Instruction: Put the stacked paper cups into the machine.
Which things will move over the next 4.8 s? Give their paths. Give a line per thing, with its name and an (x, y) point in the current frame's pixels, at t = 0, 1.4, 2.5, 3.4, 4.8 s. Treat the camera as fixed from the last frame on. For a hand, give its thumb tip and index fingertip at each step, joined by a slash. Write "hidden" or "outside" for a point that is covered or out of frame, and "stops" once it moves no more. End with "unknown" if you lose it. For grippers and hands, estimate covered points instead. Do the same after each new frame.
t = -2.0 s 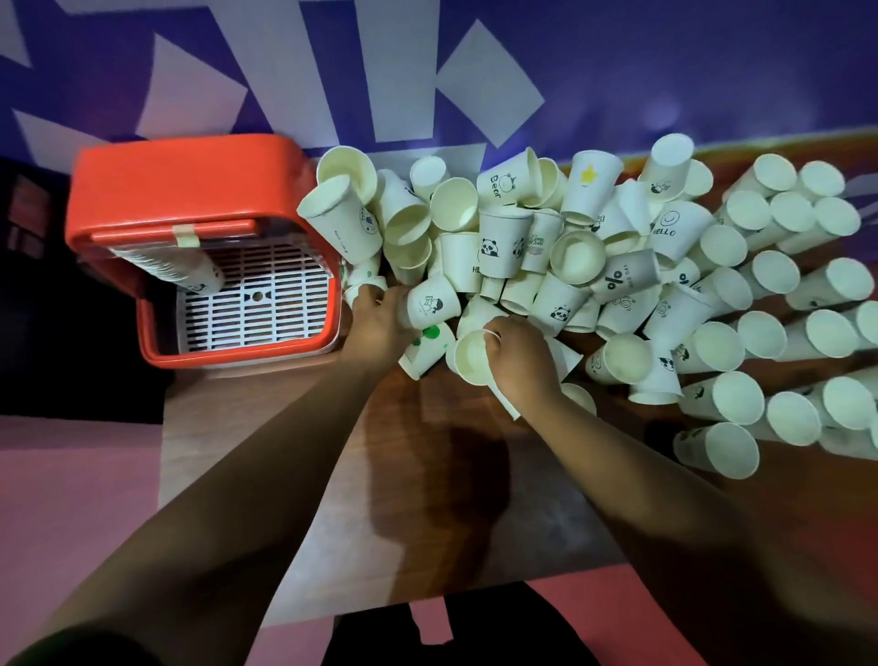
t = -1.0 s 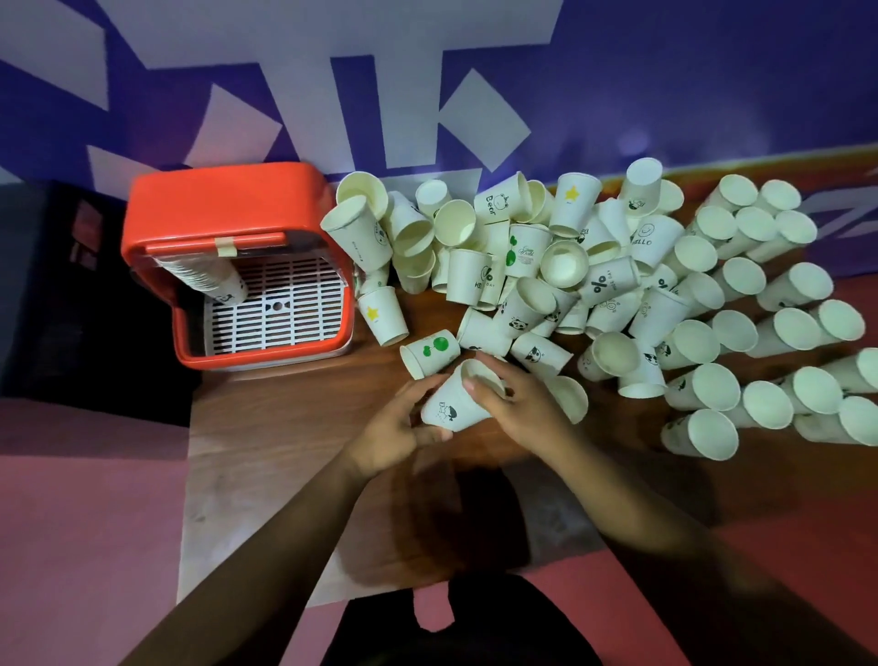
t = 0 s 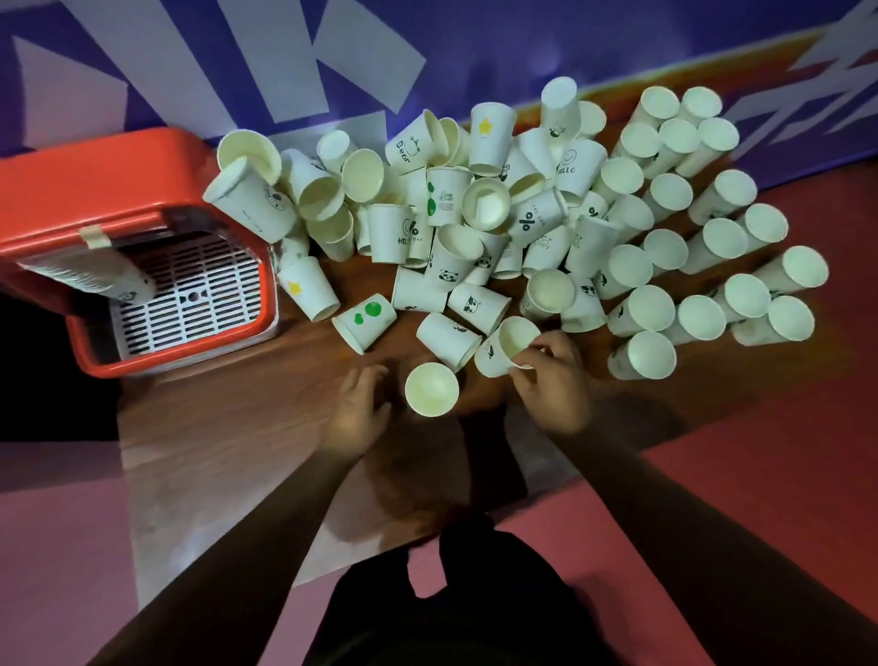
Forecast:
paper cup with green leaves: (365, 321) (410, 388) hidden hidden hidden
white paper cup: (449, 339) (445, 341) (433, 366) hidden hidden
paper cup with yellow star: (309, 287) (309, 287) (318, 287) (388, 315) hidden
paper cup with black print: (453, 257) (453, 257) (453, 257) (448, 263) (440, 382)
left hand: (384, 409)/(384, 375) (419, 402)/(402, 362) (312, 288)/(292, 258) (362, 310)/(362, 306) (373, 381)/(358, 352)
right hand: (517, 374)/(518, 367) (462, 332)/(466, 353) (424, 381)/(431, 356) (457, 281)/(470, 254) (437, 408)/(432, 356)

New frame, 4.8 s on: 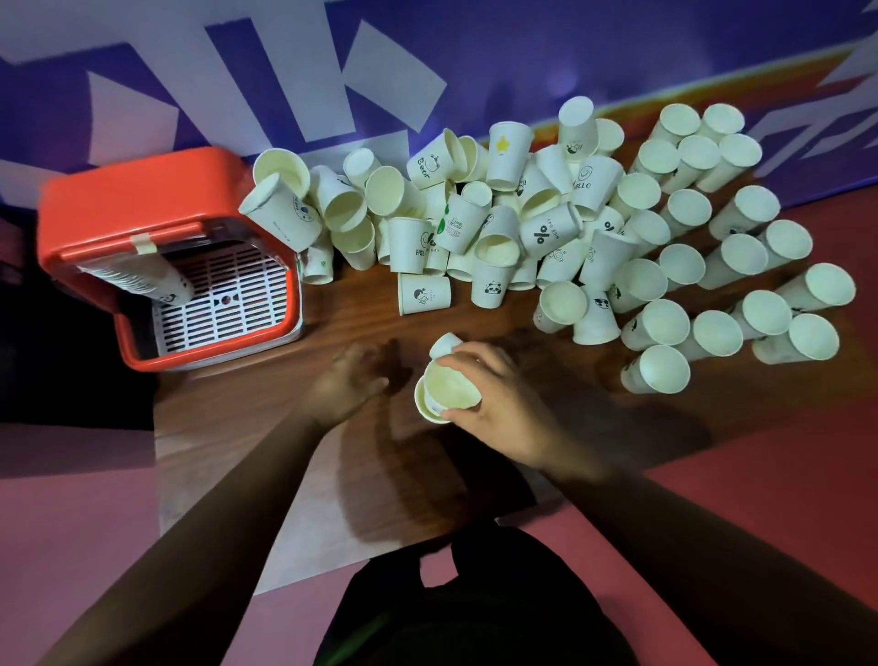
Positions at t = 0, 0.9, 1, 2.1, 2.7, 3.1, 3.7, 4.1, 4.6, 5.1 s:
paper cup with panda print: (446, 346) (470, 343) (468, 343) (493, 325) (441, 393) hidden hidden hidden hidden hidden
paper cup with cartoon print: (424, 293) (429, 288) (425, 291) (447, 388) hidden hidden hidden hidden hidden hidden
white paper cup: (560, 306) (560, 306) (560, 306) (560, 306) (560, 306) (560, 306) (561, 303) (563, 305) (549, 317) (502, 327)
white paper cup: (498, 235) (498, 235) (498, 235) (498, 235) (498, 235) (498, 235) (498, 235) (502, 226) (472, 222) (420, 380)
left hand: (387, 384)/(374, 357) (415, 305)/(409, 313) (412, 303)/(405, 316) (457, 423)/(441, 358) (420, 402)/(422, 368) (419, 408)/(419, 375) (506, 255)/(459, 240) (517, 237)/(474, 245) (478, 244)/(441, 235) (423, 393)/(407, 355)
right hand: (445, 412)/(442, 361) (490, 354)/(494, 373) (487, 354)/(489, 370) (496, 331)/(503, 327) (434, 415)/(433, 343) (441, 414)/(447, 360) (565, 328)/(567, 320) (571, 325)/(571, 325) (552, 342)/(560, 337) (498, 341)/(531, 292)

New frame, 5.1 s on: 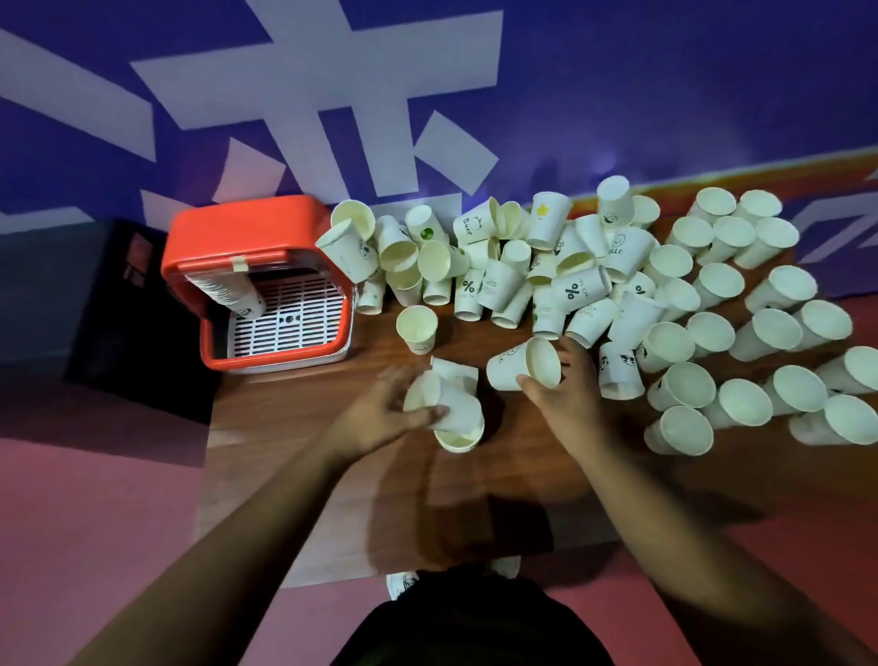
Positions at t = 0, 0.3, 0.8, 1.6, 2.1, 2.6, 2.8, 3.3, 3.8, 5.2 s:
stack of paper cups: (460, 433) (460, 433) (460, 433) (460, 433) (460, 433) (454, 420) (454, 414) (445, 430) (446, 428) (458, 442)
white paper cup: (524, 365) (525, 372) (470, 405) hidden hidden hidden hidden hidden hidden hidden
white paper cup: (443, 401) (458, 415) hidden hidden hidden hidden hidden hidden hidden hidden
paper cup with panda print: (456, 375) (456, 375) (456, 375) (419, 347) (397, 294) (433, 356) hidden hidden hidden hidden
paper cup with hello print: (417, 328) (417, 328) (417, 328) (417, 328) (419, 327) (443, 318) (477, 324) (461, 395) (453, 419) hidden
left hand: (444, 412)/(435, 379) (470, 439)/(469, 381) (424, 399)/(418, 375) (420, 399)/(407, 372) (427, 402)/(422, 359) (467, 446)/(459, 387) (468, 438)/(456, 379) (440, 402)/(446, 370) (443, 438)/(445, 387) (666, 410)/(666, 386)
right hand: (518, 377)/(553, 337) (513, 382)/(555, 353) (461, 428)/(491, 376) (480, 359)/(500, 336) (441, 344)/(432, 330) (455, 332)/(459, 328) (482, 330)/(488, 328) (458, 412)/(465, 353) (450, 454)/(453, 382) (695, 482)/(692, 478)

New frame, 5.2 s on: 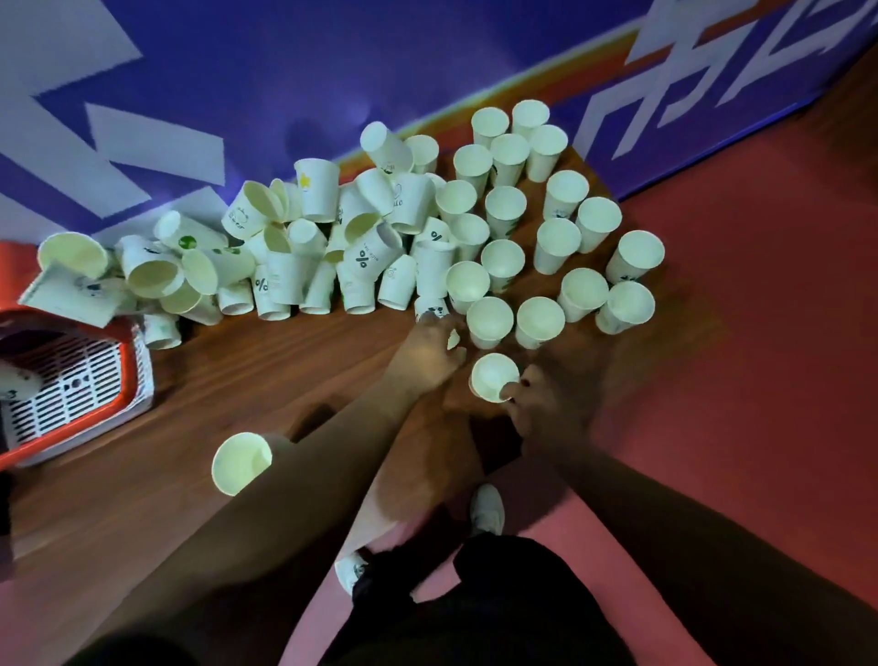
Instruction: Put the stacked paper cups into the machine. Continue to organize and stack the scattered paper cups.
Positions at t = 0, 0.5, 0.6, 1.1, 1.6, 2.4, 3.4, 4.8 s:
stack of paper cups: (247, 463) (247, 463) (247, 463) (247, 463) (247, 463) (266, 450) (55, 452) (29, 362)
white paper cup: (494, 378) (538, 373) (525, 366) (363, 355) (291, 375) (261, 444) hidden hidden
white paper cup: (488, 323) (485, 321) (464, 323) (228, 390) (226, 455) hidden hidden hidden
left hand: (460, 354)/(460, 329) (481, 337)/(473, 335) (461, 328)/(448, 332) (212, 398)/(206, 410) (231, 491)/(210, 427) (287, 485)/(265, 431) (46, 492)/(35, 448) (4, 386)/(20, 381)
right hand: (511, 408)/(510, 404) (548, 389)/(553, 389) (533, 382)/(537, 383) (364, 371)/(372, 371) (270, 387)/(273, 353) (262, 479)/(238, 419) (70, 474)/(88, 401) (45, 378)/(47, 363)

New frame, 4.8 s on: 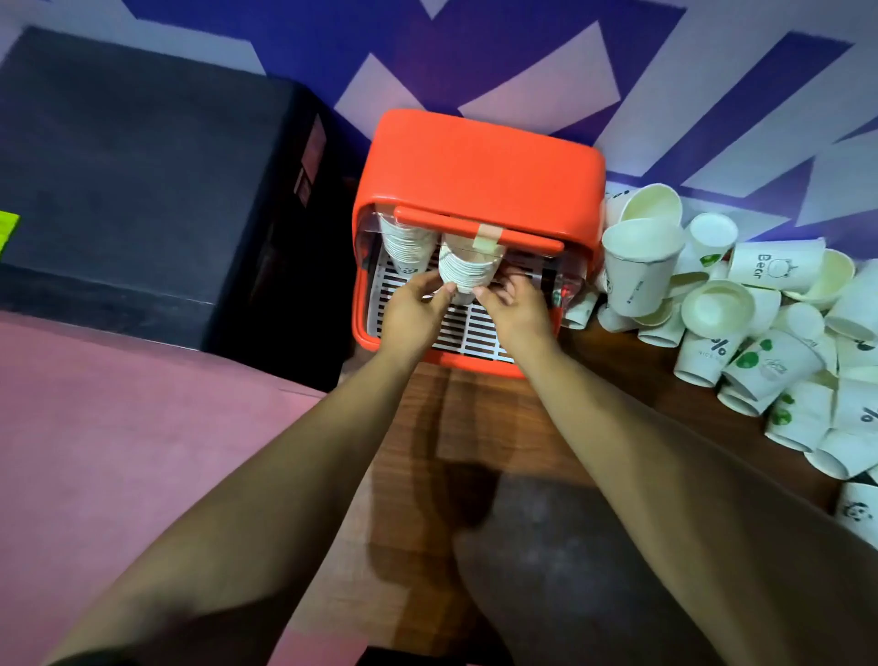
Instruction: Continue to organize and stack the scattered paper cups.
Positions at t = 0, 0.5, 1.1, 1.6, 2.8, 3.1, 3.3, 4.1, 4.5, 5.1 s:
paper cup with small print: (641, 264) (641, 264) (641, 264) (663, 250) (625, 465) (675, 496) (675, 496) (651, 492) hidden hidden
paper cup with green leaves: (719, 310) (719, 310) (719, 310) (719, 310) (688, 417) (700, 435) (707, 444) (647, 473) (681, 494) hidden
paper cup with green leaves: (771, 364) (771, 364) (771, 364) (771, 364) (771, 364) (771, 364) (771, 364) (754, 367) (756, 414) (666, 478)
left hand: (454, 284)/(447, 277) (449, 287)/(444, 264) (610, 315)/(593, 314) (629, 327)/(632, 300) (620, 502)/(613, 427) (673, 491)/(618, 404) (728, 483)/(696, 407) (637, 509)/(654, 436) (679, 493)/(641, 402) (683, 316)/(670, 263)
right hand: (477, 294)/(482, 276) (468, 270)/(472, 275) (669, 276)/(711, 233) (660, 285)/(675, 272) (713, 425)/(733, 410) (760, 451)/(733, 440) (753, 455)/(715, 448) (807, 374)/(803, 365) (814, 452)/(816, 450) (695, 524)/(690, 516)

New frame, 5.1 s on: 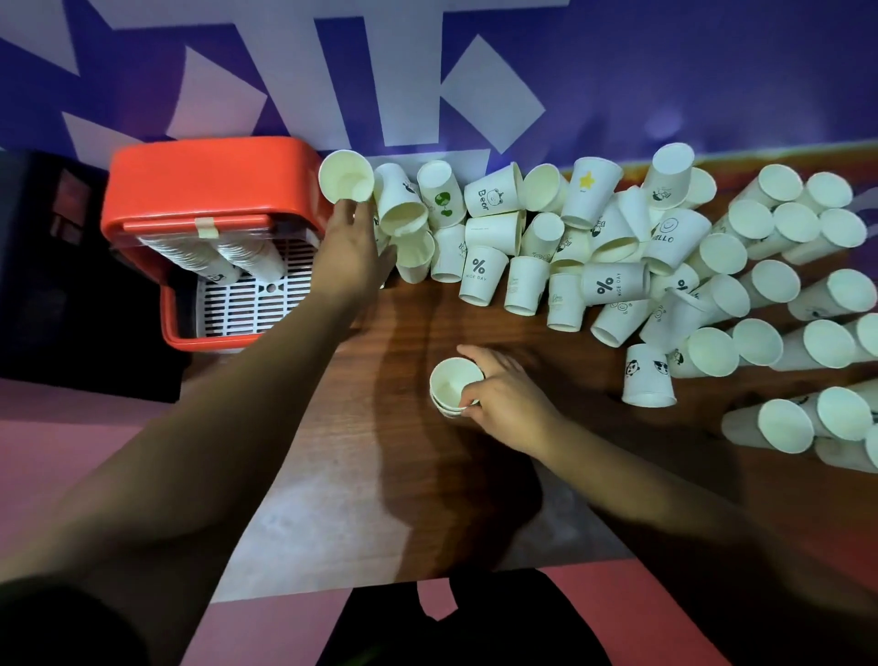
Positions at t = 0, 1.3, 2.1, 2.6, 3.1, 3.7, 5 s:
white paper cup: (399, 200) (437, 262) (447, 377) hidden hidden hidden hidden
paper cup with percent sign: (615, 282) (599, 297) (563, 352) (488, 387) (461, 394) (460, 417) (526, 417)
white paper cup: (704, 353) (704, 353) (704, 353) (704, 353) (704, 353) (704, 353) (714, 382)
left hand: (392, 247)/(372, 209) (435, 291)/(410, 277) (448, 415)/(437, 345) (441, 403)/(438, 360) (442, 407)/(446, 367) (461, 394)/(458, 365) (704, 413)/(658, 375)
right hand: (463, 410)/(461, 406) (615, 317)/(613, 291) (563, 350)/(592, 320) (482, 413)/(512, 355) (459, 414)/(482, 371) (546, 428)/(560, 402) (731, 399)/(736, 385)

